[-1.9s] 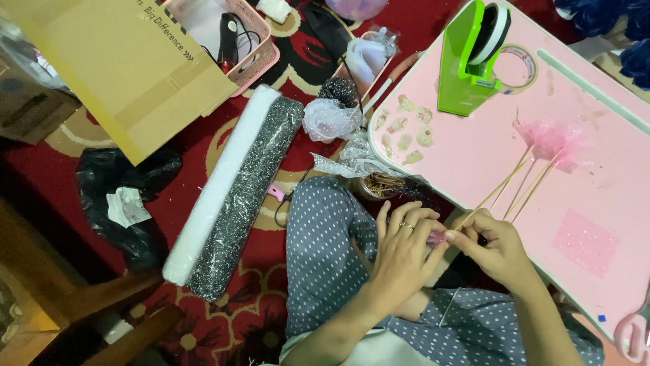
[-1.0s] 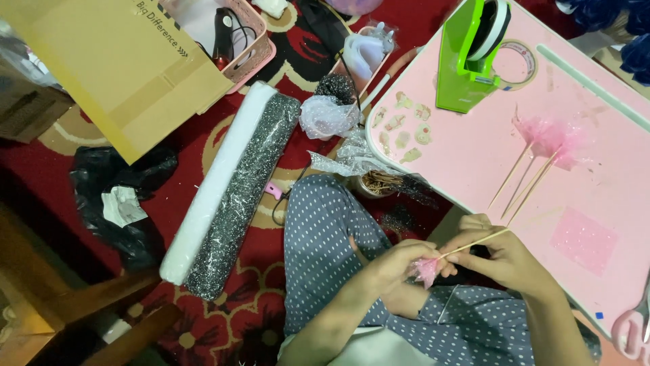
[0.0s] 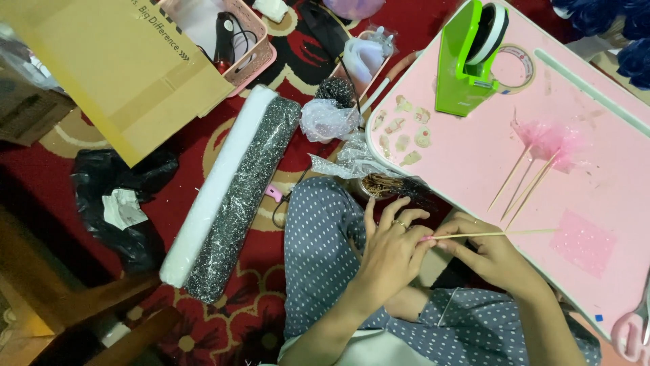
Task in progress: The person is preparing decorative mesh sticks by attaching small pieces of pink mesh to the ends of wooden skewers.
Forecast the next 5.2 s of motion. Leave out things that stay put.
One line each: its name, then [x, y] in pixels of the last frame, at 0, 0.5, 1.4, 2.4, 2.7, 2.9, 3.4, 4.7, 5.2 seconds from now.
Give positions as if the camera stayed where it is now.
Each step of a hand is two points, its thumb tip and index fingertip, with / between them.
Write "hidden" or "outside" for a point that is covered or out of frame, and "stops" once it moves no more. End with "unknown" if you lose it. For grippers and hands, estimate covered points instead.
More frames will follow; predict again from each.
wooden skewer with pink mesh tip: [482, 235] [479, 229] [482, 228] [480, 227] [479, 226] [479, 227] [476, 225] [479, 211] [495, 226]
left hand: [433, 238]/[429, 239] [436, 246]/[433, 250] [436, 241]/[432, 239] [440, 247]/[433, 244] [439, 246]/[434, 245] [441, 245]/[432, 243] [434, 246]/[431, 248] [447, 243]/[443, 252] [449, 240]/[442, 235]
right hand: [440, 243]/[429, 241] [443, 244]/[435, 243] [446, 238]/[437, 237] [446, 243]/[437, 240] [445, 245]/[437, 240] [445, 244]/[437, 241] [442, 247]/[435, 238] [453, 236]/[446, 230] [456, 236]/[452, 232]

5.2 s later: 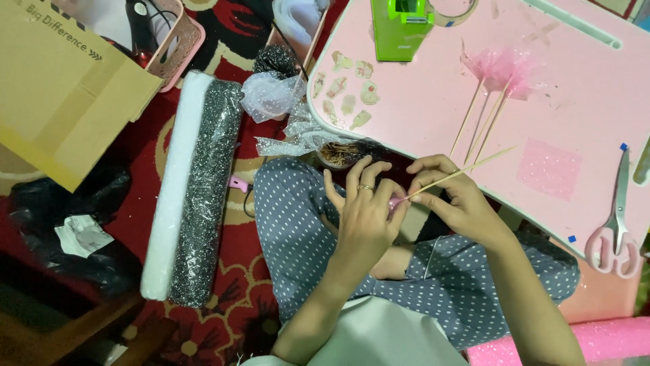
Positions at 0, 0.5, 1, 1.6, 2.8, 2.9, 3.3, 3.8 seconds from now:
wooden skewer with pink mesh tip: [451, 176] [446, 177] [443, 181] [451, 182] [426, 207] [441, 191] [524, 121] [501, 118]
left hand: [405, 202]/[396, 199] [407, 205]/[402, 205] [406, 217]/[399, 208] [404, 214]/[399, 213] [403, 213]/[401, 185] [393, 210]/[372, 161] [367, 191]/[368, 167] [376, 195]/[385, 176]
right hand: [411, 196]/[407, 192] [413, 199]/[406, 192] [404, 209]/[401, 203] [402, 200]/[427, 217] [478, 194]/[466, 187] [508, 187]/[499, 176] [505, 158]/[523, 147] [513, 172]/[542, 157]

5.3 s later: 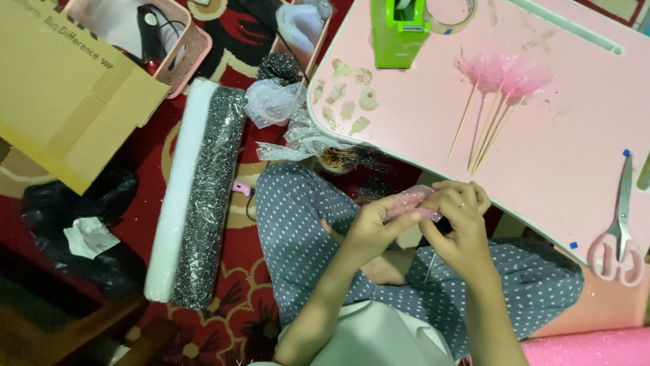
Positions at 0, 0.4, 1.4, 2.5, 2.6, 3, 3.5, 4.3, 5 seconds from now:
small square of pink mesh: [412, 204] [416, 192] [412, 213] [418, 217] [417, 216] [402, 211] [307, 216] [279, 215] [284, 213]
left hand: [421, 214]/[423, 194] [409, 193]/[417, 188] [439, 238]/[427, 209] [418, 208]/[421, 200] [418, 206]/[420, 198] [400, 207]/[403, 198] [300, 200]/[303, 201] [269, 201]/[270, 202] [275, 200]/[277, 201]
right hand: [414, 213]/[419, 213] [426, 201]/[435, 183] [426, 212]/[423, 211] [424, 197]/[427, 195] [427, 197]/[426, 194] [401, 203]/[403, 199] [318, 193]/[314, 185] [348, 172]/[343, 174] [312, 178]/[317, 177]

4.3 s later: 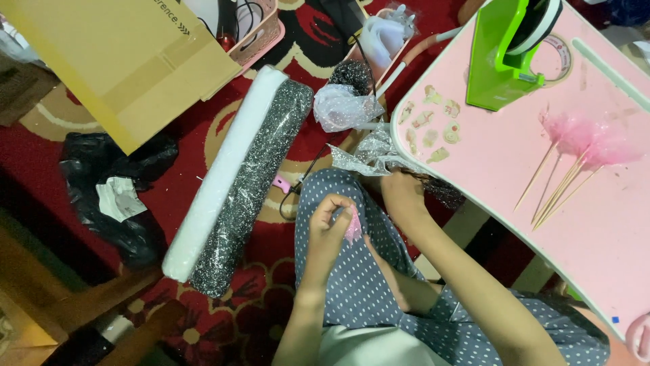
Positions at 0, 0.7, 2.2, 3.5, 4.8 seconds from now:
small square of pink mesh: [352, 224] [359, 222] [467, 258] [416, 239] [447, 240]
wooden skewer: hidden hidden [560, 237] [448, 176] [482, 178]
left hand: [351, 208]/[352, 210] [359, 209]/[359, 210] [476, 243]/[475, 245] [417, 221]/[418, 225] [451, 223]/[451, 220]
right hand: [401, 191]/[395, 192] [379, 192]/[386, 192] [502, 247]/[501, 251] [528, 50]/[567, 33] [488, 209]/[484, 203]

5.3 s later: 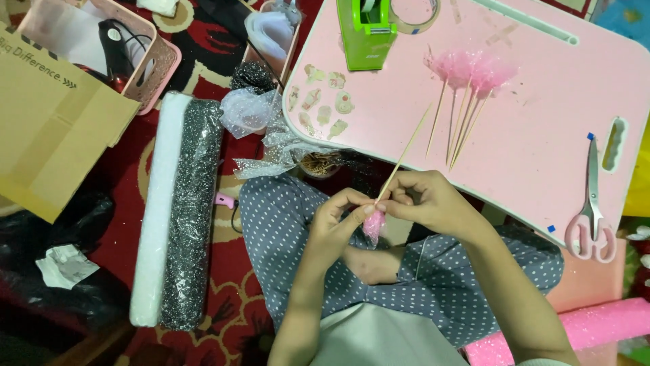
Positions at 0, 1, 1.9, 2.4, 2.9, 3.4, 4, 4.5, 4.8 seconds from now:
small square of pink mesh: [373, 225] [384, 239] [378, 216] [385, 230] [381, 214] [380, 210] [454, 239] [492, 237] [490, 229]
wooden skewer: [403, 155] [421, 168] [411, 152] [438, 165] [427, 155] [443, 170] [500, 196] [543, 215] [555, 229]
left hand: [372, 206]/[374, 205] [390, 217]/[387, 220] [390, 209]/[393, 213] [392, 212]/[399, 221] [401, 222]/[387, 199] [395, 205]/[383, 209] [444, 225]/[453, 231] [514, 237]/[493, 225] [506, 225]/[492, 228]
right hand: [381, 209]/[381, 205] [389, 221]/[391, 221] [400, 206]/[395, 195] [397, 214]/[391, 206] [386, 205]/[392, 208] [398, 212]/[396, 207] [472, 221]/[457, 217] [524, 234]/[509, 230] [525, 233]/[508, 223]

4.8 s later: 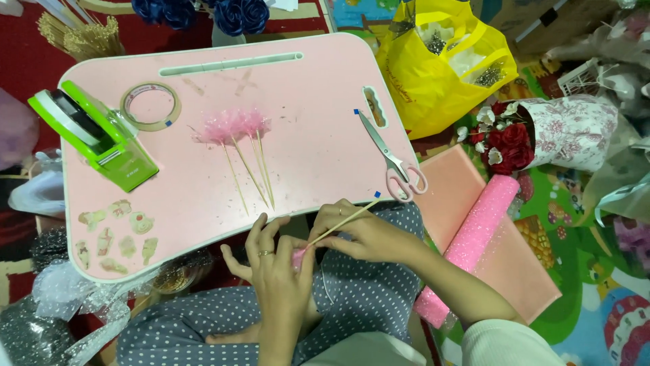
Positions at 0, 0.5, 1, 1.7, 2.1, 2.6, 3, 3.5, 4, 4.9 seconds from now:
small square of pink mesh: [300, 258] [305, 257] [294, 258] [259, 282] [238, 297] [242, 300] [244, 303] hidden hidden [182, 266]
wooden skewer: [343, 222] [332, 220] [319, 229] [285, 221] [266, 243] [244, 236] [256, 231] [244, 235] [214, 255] [238, 241]
left hand: [312, 244]/[307, 252] [310, 250]/[312, 256] [310, 254]/[304, 248] [267, 266]/[268, 269] [247, 281]/[241, 277] [229, 294]/[236, 279] [244, 299]/[233, 287] [228, 294]/[235, 297] [207, 303]/[219, 300] [147, 331]/[149, 315]
right hand: [319, 246]/[308, 244] [315, 246]/[303, 246] [301, 255]/[297, 253] [270, 262]/[266, 261] [244, 287]/[243, 283] [241, 281]/[230, 273] [249, 273]/[259, 266] [238, 272]/[251, 273] [242, 239]/[222, 222] [284, 231]/[269, 229]

